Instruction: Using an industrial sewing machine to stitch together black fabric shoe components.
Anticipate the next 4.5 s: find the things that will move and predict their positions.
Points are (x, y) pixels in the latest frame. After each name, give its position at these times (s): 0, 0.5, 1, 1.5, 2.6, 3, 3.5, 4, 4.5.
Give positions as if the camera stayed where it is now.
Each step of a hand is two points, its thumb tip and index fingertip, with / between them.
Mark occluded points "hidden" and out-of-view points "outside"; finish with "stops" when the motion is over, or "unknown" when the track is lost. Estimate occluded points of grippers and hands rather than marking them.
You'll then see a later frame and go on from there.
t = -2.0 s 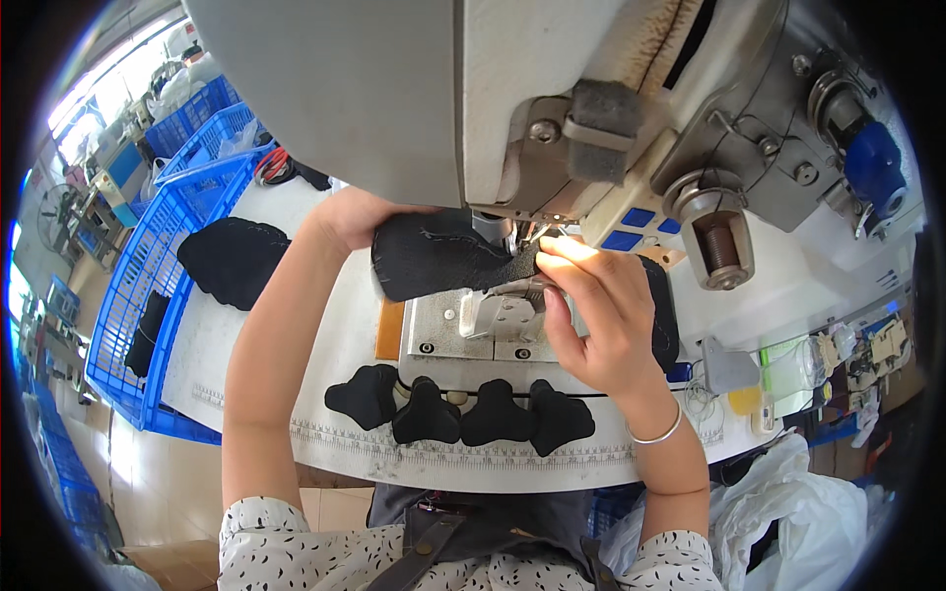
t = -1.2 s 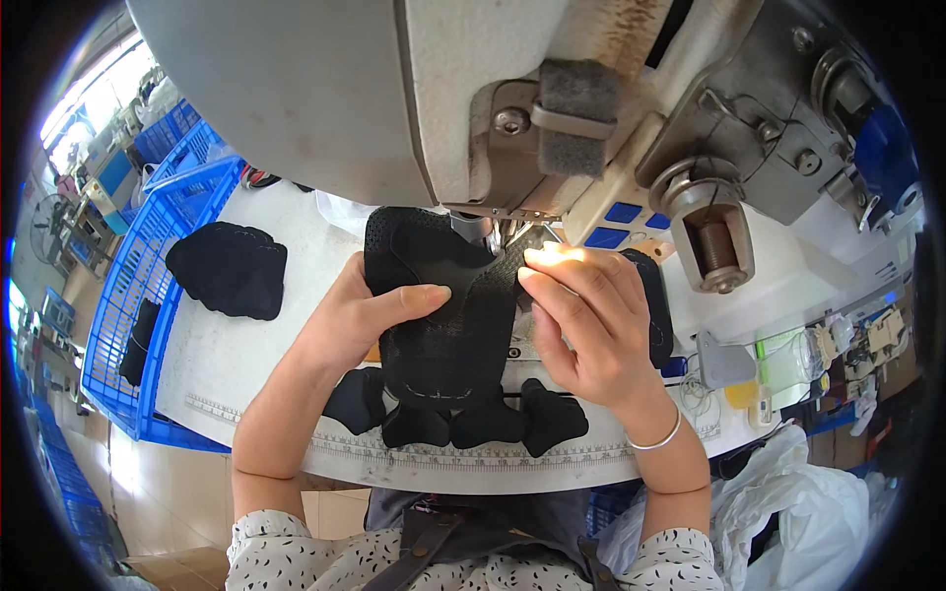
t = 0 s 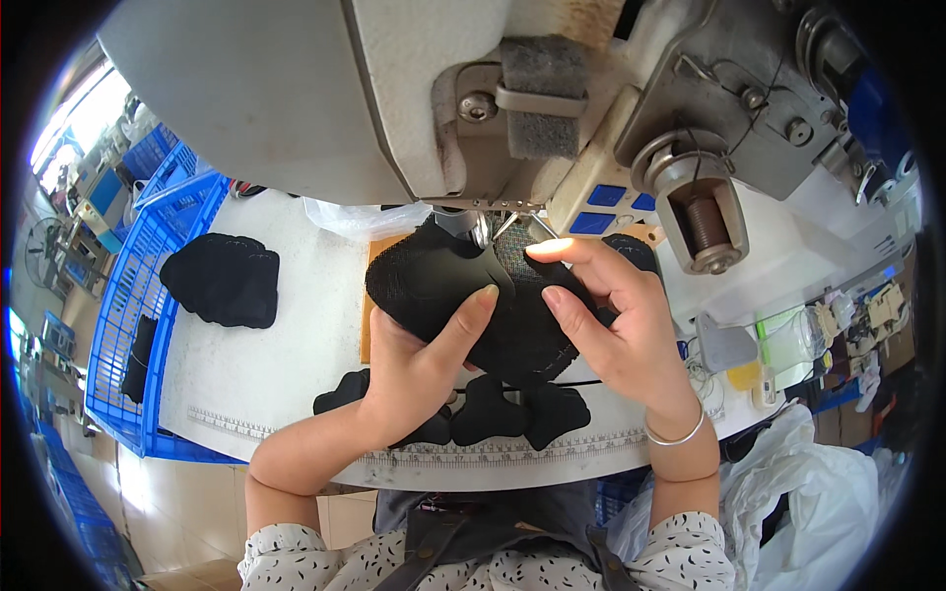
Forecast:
black mesh shoe tongue with overlay: (476, 300) (477, 284) (472, 287) (470, 275) (461, 265) (451, 264) (447, 270) (444, 281) (457, 282)
left hand: (492, 292)/(488, 287) (479, 261)/(471, 252) (468, 255)/(466, 249) (455, 228)/(470, 230) (450, 246)/(453, 256) (450, 252)/(453, 265) (435, 278)/(445, 289) (468, 308)/(474, 318) (449, 279)/(451, 298)
right hand: (553, 296)/(544, 262) (547, 294)/(536, 255) (537, 329)/(525, 285) (537, 298)/(521, 269) (546, 301)/(536, 270) (552, 283)/(540, 251) stops

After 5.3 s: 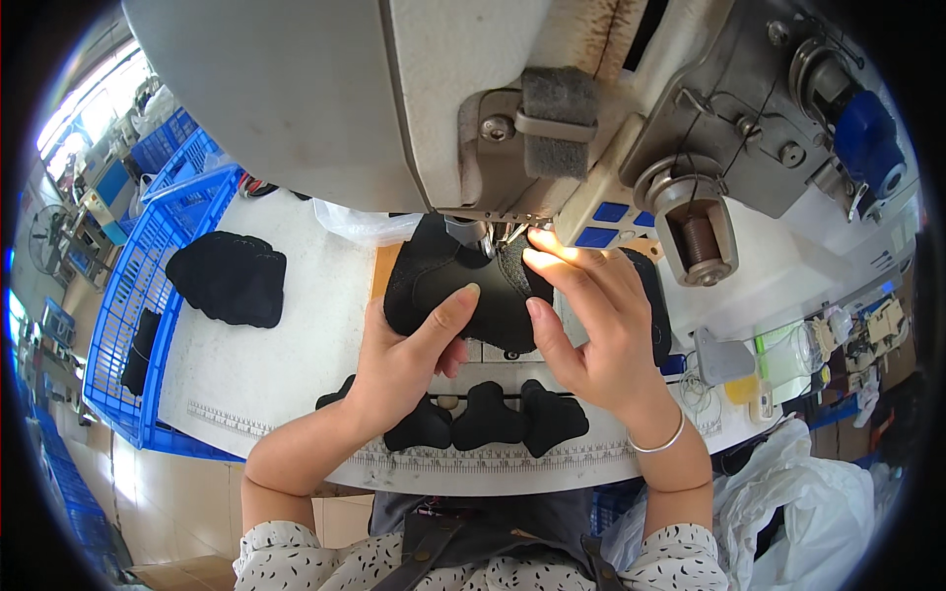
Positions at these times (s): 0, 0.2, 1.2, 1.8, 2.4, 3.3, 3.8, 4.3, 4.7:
black mesh shoe tongue with overlay: (464, 285) (462, 279) (410, 250) (228, 279) stops
black mesh shoe tongue panel: (655, 300) (655, 300) (655, 300) (655, 300) (598, 317) (460, 344) (456, 362) stops
small black lobed overlay patch: (337, 393) (337, 393) (337, 393) (337, 393) (352, 404) (471, 413) (468, 421) stops
left hand: (472, 290)/(471, 317) (468, 282)/(464, 312) (403, 243)/(400, 250) (257, 299)/(216, 276) (359, 404)/(348, 377) (494, 394)/(478, 372) (491, 398)/(493, 387) (491, 392)/(495, 383) (477, 392)/(477, 390)
right hand: (548, 302)/(542, 262) (534, 308)/(539, 268) (628, 295)/(625, 263) (626, 303)/(652, 260) (653, 292)/(671, 248) (522, 420)/(534, 395) (521, 429)/(536, 422) (522, 430)/(537, 428) (517, 431)/(530, 424)

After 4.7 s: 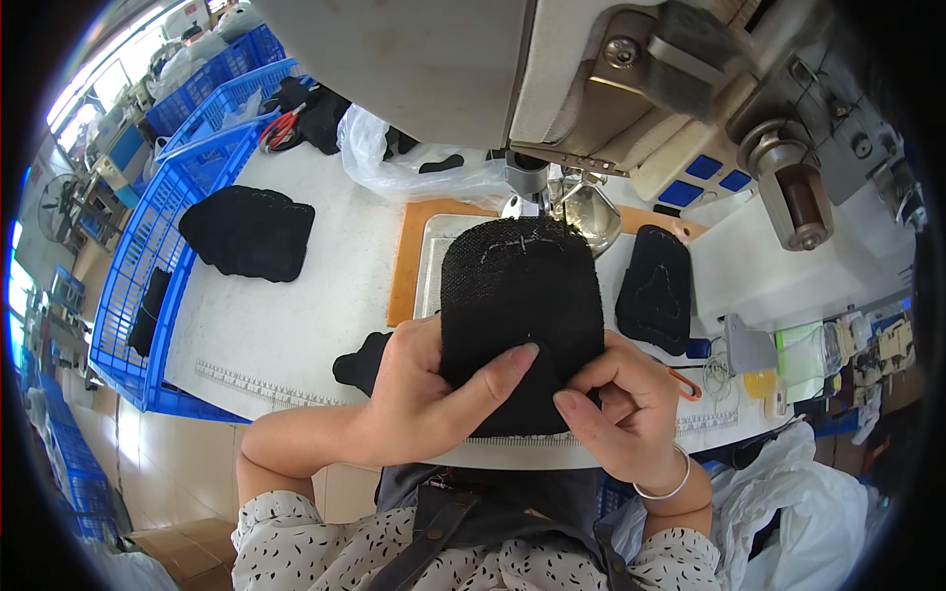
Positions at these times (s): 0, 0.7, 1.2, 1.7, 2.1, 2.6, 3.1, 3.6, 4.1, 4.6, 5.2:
black mesh shoe tongue panel: (522, 322) (487, 279) (510, 253) (531, 246) (532, 244) (531, 245) (529, 241) (526, 238) (528, 232) stops
small black lobed overlay patch: (523, 389) (482, 321) (500, 267) (520, 256) (522, 250) (519, 250) (523, 249) (524, 247) (528, 242) (527, 236) (520, 216)
left hand: (523, 357)/(521, 355) (477, 252)/(494, 251) (501, 200)/(511, 200) (527, 197)/(524, 190) (525, 197)/(531, 190) (522, 192)/(534, 199) (523, 262)/(517, 251) (509, 252)/(508, 240) (515, 248)/(515, 230) (498, 218)/(504, 211) (500, 185)/(497, 174)
right hand: (558, 401)/(571, 395) (540, 320)/(529, 338) (561, 276)/(547, 300) (581, 267)/(570, 291) (581, 263)/(576, 296) (578, 269)/(562, 284) (579, 257)/(573, 291) (579, 282)/(575, 251) (589, 272)/(583, 248) (580, 277)/(573, 247) (567, 275)/(566, 239)

